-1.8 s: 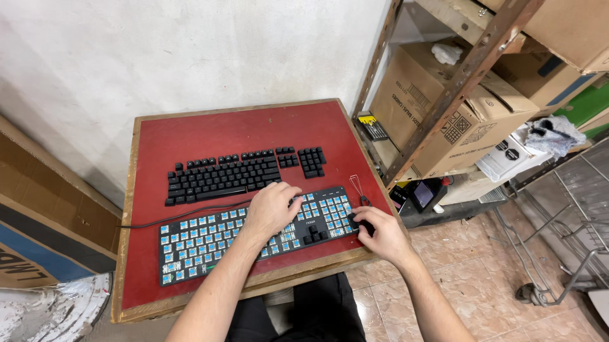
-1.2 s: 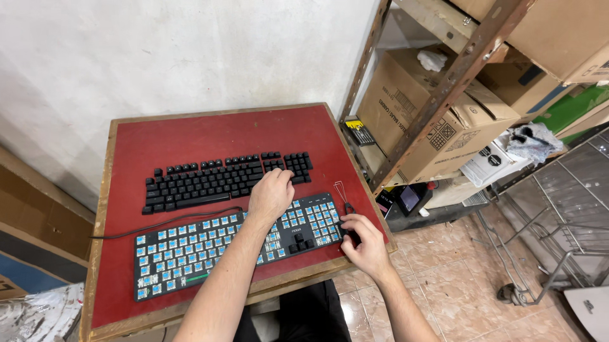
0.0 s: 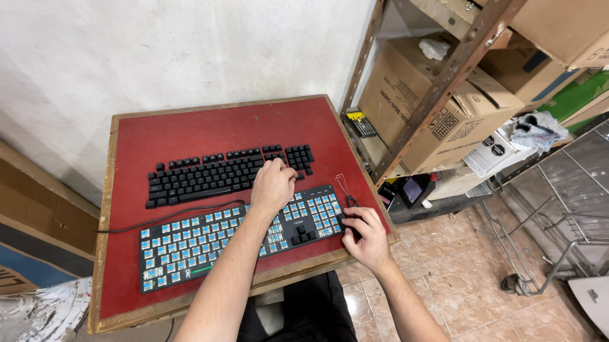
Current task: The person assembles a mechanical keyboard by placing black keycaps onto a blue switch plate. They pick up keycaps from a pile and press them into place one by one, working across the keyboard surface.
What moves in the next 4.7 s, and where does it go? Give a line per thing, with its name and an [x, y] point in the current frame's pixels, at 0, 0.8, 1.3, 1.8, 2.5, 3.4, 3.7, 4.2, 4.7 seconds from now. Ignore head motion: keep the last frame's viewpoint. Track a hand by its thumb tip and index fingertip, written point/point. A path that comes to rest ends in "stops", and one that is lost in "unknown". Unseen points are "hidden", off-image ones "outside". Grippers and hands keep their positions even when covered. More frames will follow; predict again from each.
wide black keycap: [297, 176] [298, 197] [328, 232] stops
left hand: [291, 180]/[293, 179] [306, 199]/[308, 192] [322, 237]/[321, 234] [323, 234]/[322, 234] [324, 239]/[324, 228] [325, 241]/[323, 225] [296, 225]/[284, 203] [280, 227]/[271, 207] [280, 227]/[271, 207]
right hand: [347, 228]/[342, 222] [344, 229]/[342, 223] [336, 241]/[334, 223] [334, 244]/[330, 228] [332, 245]/[330, 227] [332, 247]/[331, 228] [332, 242]/[335, 219] [327, 184]/[325, 179] [314, 176]/[311, 174]

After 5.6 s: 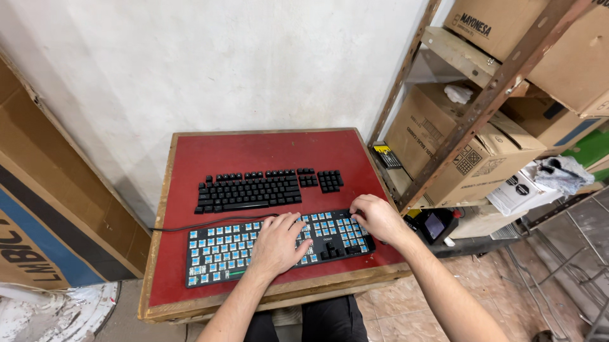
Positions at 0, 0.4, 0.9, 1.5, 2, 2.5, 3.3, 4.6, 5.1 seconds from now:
small black keycap: [353, 218] [366, 246] stops
tall black keycap: [340, 181] [340, 181] [340, 181] [340, 181] [340, 181] [340, 181] [339, 182] [365, 221] [366, 230]
right hand: [354, 217]/[355, 215] [369, 247]/[370, 245] [370, 254]/[371, 252] [379, 246]/[370, 245] [370, 248]/[360, 249] [381, 238]/[373, 240] [349, 192]/[341, 173] [368, 231]/[368, 226] [368, 232]/[369, 231]

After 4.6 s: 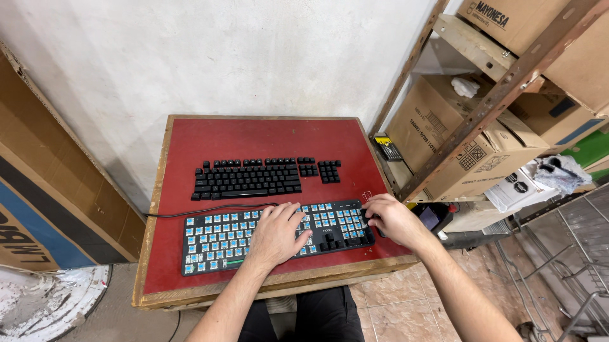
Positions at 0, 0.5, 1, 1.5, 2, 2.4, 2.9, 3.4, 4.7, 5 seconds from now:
small black keycap: [338, 162] [338, 162] [338, 162] [338, 162] [338, 162] [338, 162] [347, 171] [353, 192] [361, 200] [360, 213]
right hand: [368, 223]/[369, 217] [368, 224]/[370, 223] [378, 218]/[369, 221] [380, 221]/[372, 224] [374, 216]/[366, 219] [350, 183]/[346, 169] [348, 176]/[347, 170] [356, 194]/[356, 191] [365, 200]/[358, 197] [353, 189]/[344, 176]

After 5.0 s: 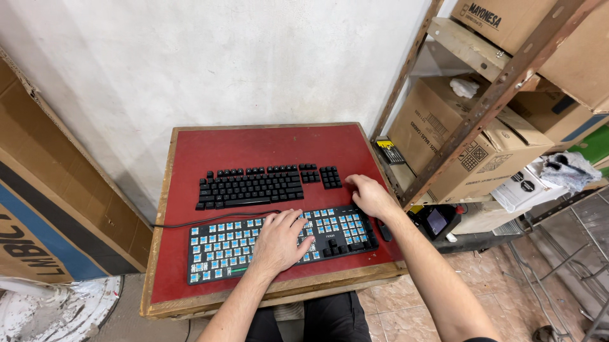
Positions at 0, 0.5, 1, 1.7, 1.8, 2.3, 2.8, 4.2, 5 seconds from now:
small black keycap: [339, 185] [346, 191] [353, 204] [365, 238] [365, 238] [365, 237] hidden [364, 237] hidden
small black keycap: [333, 185] [333, 185] [333, 185] [333, 185] [333, 185] [333, 185] [333, 185] [344, 203] [359, 238]
right hand: [356, 193]/[347, 180] [349, 194]/[345, 191] [354, 206]/[355, 204] [366, 239]/[369, 239] [366, 240]/[369, 240] [379, 238]/[372, 239] [354, 215]/[349, 209] [345, 205]/[346, 204] [360, 240]/[358, 241]

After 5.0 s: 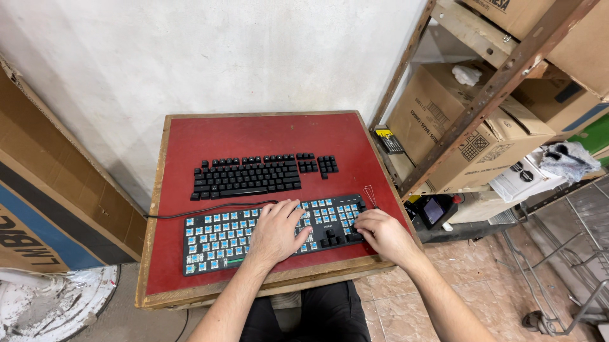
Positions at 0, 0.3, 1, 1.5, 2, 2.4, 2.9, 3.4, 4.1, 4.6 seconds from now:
small black keycap: [324, 176] [324, 176] [324, 176] [325, 175] [323, 179] [337, 194] [349, 230] stops
left hand: [308, 227]/[303, 210] [308, 227]/[303, 211] [308, 226]/[303, 209] [319, 182]/[318, 177] [322, 182]/[318, 182] [337, 199]/[334, 196] [348, 232]/[346, 230] [342, 230]/[343, 232] [335, 217]/[338, 215] [312, 179]/[318, 176]

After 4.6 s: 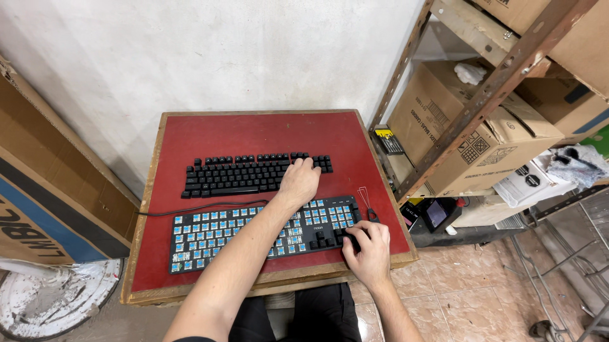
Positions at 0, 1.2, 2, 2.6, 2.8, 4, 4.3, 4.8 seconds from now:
small black keycap: [318, 170] [325, 194] [337, 227] [337, 226] [337, 226] [337, 226] hidden hidden
small black keycap: [324, 169] [324, 169] [324, 169] [324, 169] [324, 169] [338, 209] [344, 223] [344, 226]
left hand: [306, 178]/[312, 176] [329, 194]/[329, 195] [338, 227]/[336, 225] [327, 212]/[331, 211] [322, 189]/[325, 185] [344, 214]/[340, 212] [346, 222]/[344, 224] [337, 225]/[340, 226]

